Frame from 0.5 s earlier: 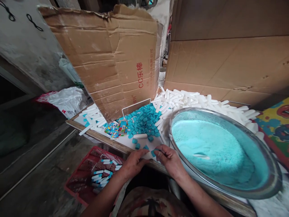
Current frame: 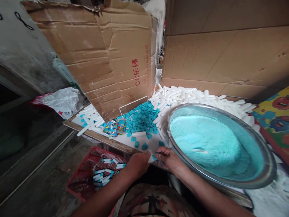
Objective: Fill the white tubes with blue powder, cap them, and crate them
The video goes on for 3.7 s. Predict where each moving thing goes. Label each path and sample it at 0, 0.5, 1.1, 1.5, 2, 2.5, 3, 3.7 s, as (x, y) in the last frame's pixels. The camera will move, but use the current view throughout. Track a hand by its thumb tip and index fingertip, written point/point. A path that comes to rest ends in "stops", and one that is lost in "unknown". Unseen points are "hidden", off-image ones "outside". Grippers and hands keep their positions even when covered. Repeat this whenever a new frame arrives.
white plastic tube: (150, 159) (151, 160) (153, 165) (152, 177) (126, 153) (125, 153) (128, 154) (139, 150)
blue plastic cap: (154, 157) (156, 159) (158, 164) (157, 177) (130, 150) (128, 148) (131, 149) (140, 144)
left hand: (149, 162)/(150, 159) (148, 162)/(151, 160) (157, 172)/(160, 170) (156, 186)/(155, 189) (135, 156)/(136, 158) (134, 152)/(130, 157) (136, 153)/(133, 157) (148, 152)/(149, 155)
right hand: (153, 154)/(158, 158) (154, 154)/(159, 156) (161, 166)/(156, 166) (163, 182)/(157, 180) (151, 142)/(148, 136) (160, 142)/(153, 137) (155, 139)/(151, 137) (152, 155)/(148, 150)

